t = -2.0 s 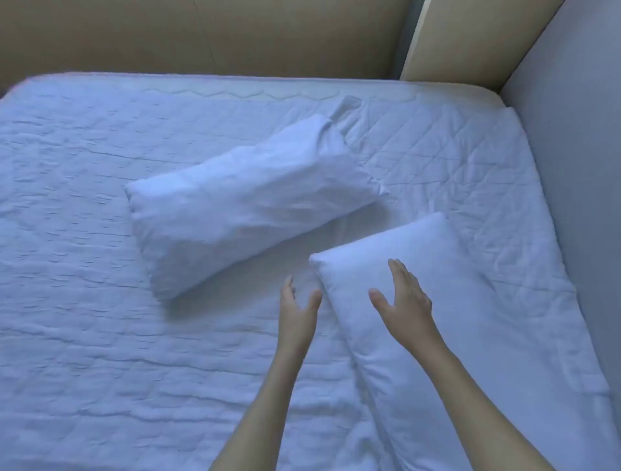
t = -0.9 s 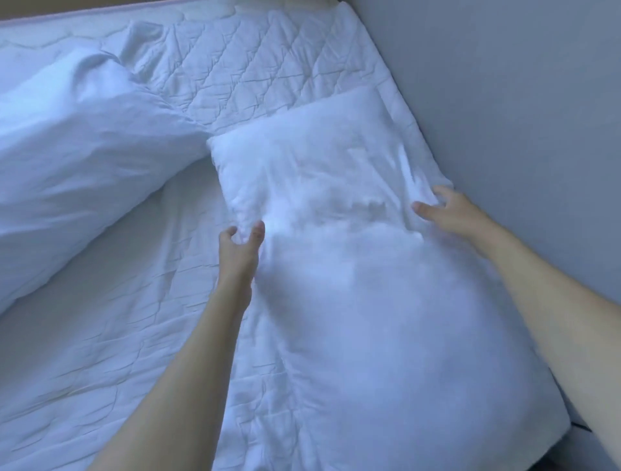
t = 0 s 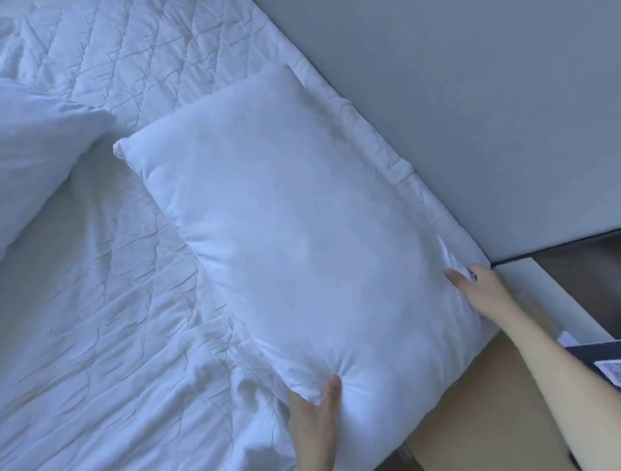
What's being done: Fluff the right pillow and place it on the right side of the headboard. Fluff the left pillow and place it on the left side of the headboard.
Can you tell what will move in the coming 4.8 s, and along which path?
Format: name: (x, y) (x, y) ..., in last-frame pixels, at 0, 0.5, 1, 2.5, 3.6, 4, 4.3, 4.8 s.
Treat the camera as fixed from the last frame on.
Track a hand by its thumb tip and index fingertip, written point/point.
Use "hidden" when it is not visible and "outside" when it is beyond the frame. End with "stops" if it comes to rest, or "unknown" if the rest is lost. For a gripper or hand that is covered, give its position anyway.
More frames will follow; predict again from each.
smooth white pillow: (310, 248) (329, 260) (329, 254) (469, 263) (445, 209) stops
wrinkled white pillow: (39, 151) (39, 151) (39, 151) (39, 151) (39, 151) (39, 151) (39, 151) outside
left hand: (347, 366)/(304, 359) (262, 269)/(256, 266) (213, 216)/(229, 233) outside (294, 195)/(272, 173) outside outside outside
right hand: (440, 265)/(458, 287) (302, 375)/(290, 390) (304, 329)/(289, 313) outside (424, 219)/(415, 211) outside/(35, 193) outside outside

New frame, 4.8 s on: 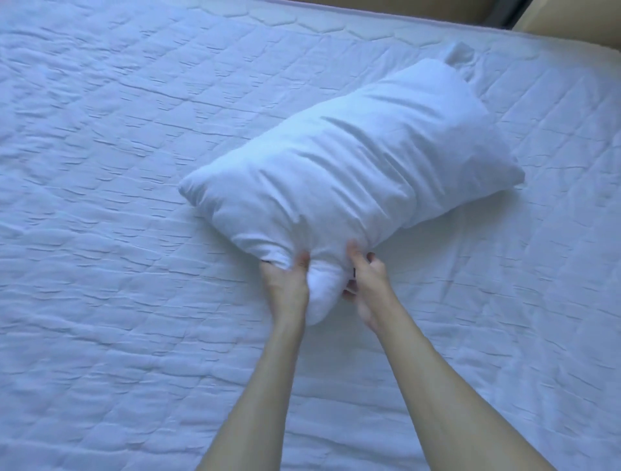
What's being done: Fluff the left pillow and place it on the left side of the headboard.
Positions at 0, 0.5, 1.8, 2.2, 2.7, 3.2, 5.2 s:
wrinkled white pillow: (354, 175) (428, 268) (584, 180) (594, 203) (572, 204) (596, 203) outside
left hand: (305, 252)/(284, 250) (496, 371)/(490, 399) (575, 176)/(515, 172) (573, 225)/(533, 223) (585, 243)/(525, 230) (569, 191)/(528, 210) outside
right hand: (346, 238)/(345, 245) (539, 339)/(529, 339) outside outside outside outside outside

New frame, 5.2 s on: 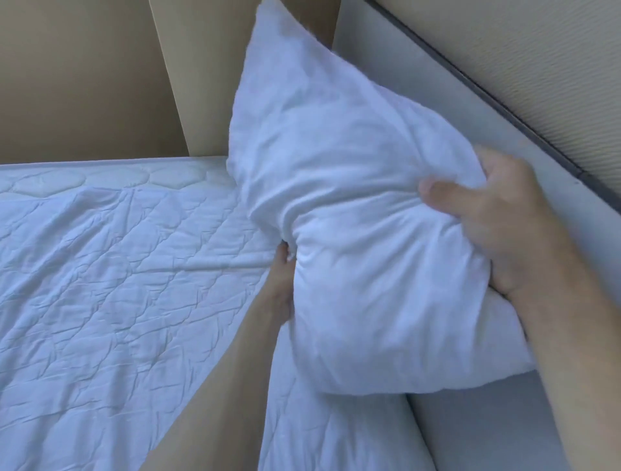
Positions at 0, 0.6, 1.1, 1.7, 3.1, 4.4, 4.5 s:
wrinkled white pillow: (364, 228) (353, 278) (351, 230) (328, 238) (352, 255) (353, 247) (348, 256)
left hand: (306, 237)/(303, 242) (293, 285)/(283, 287) (286, 244)/(267, 232) (289, 352)/(283, 368) (299, 296)/(294, 307) (308, 382)/(305, 393) (309, 384)/(307, 394)
right hand: (419, 191)/(415, 169) (337, 163)/(366, 164) (360, 95)/(368, 91) (404, 255)/(426, 262) (363, 137)/(370, 138) (505, 297)/(526, 318) (495, 320)/(522, 351)

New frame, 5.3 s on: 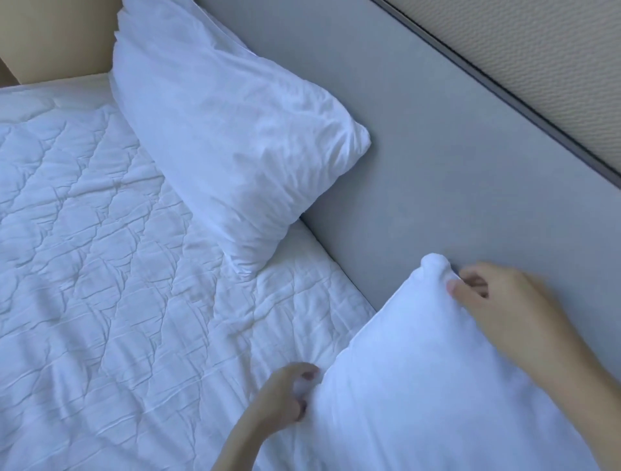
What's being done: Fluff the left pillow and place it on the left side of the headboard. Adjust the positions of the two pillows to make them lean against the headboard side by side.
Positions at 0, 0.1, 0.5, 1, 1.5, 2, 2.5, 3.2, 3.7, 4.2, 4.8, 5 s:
smooth white pillow: (446, 403) (445, 417) (449, 391) (416, 376) (503, 469) outside outside (518, 461) outside (528, 467) outside outside
left hand: (290, 398)/(316, 372) (291, 409)/(320, 389) (278, 365)/(284, 371) (259, 307)/(264, 302) (554, 380)/(580, 336) (513, 328)/(533, 323) (501, 316)/(509, 295) outside outside outside (533, 311)/(544, 311) (445, 244)/(461, 231)
right hand: (452, 282)/(462, 297) (458, 326)/(477, 341) (477, 248)/(496, 264) (432, 195)/(440, 207) outside outside outside outside outside outside outside outside

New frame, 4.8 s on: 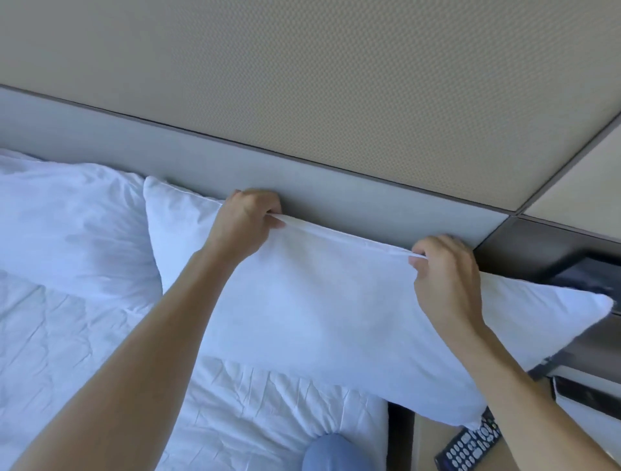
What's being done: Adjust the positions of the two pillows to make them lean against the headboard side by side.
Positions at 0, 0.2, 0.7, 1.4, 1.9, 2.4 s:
smooth white pillow: (354, 306) (343, 314) (279, 285) (204, 262) stops
wrinkled white pillow: (68, 228) (68, 228) (68, 228) (64, 222) (66, 215) (74, 222)
left hand: (272, 223)/(268, 221) (217, 215)/(225, 201) (154, 204)/(153, 194) (152, 320)/(152, 322) (155, 317)/(151, 318) (157, 326)/(155, 327)
right hand: (426, 267)/(420, 266) (329, 247)/(335, 234) (227, 210)/(242, 208) (124, 185)/(132, 177) (113, 147)/(123, 152) (147, 161)/(145, 165)

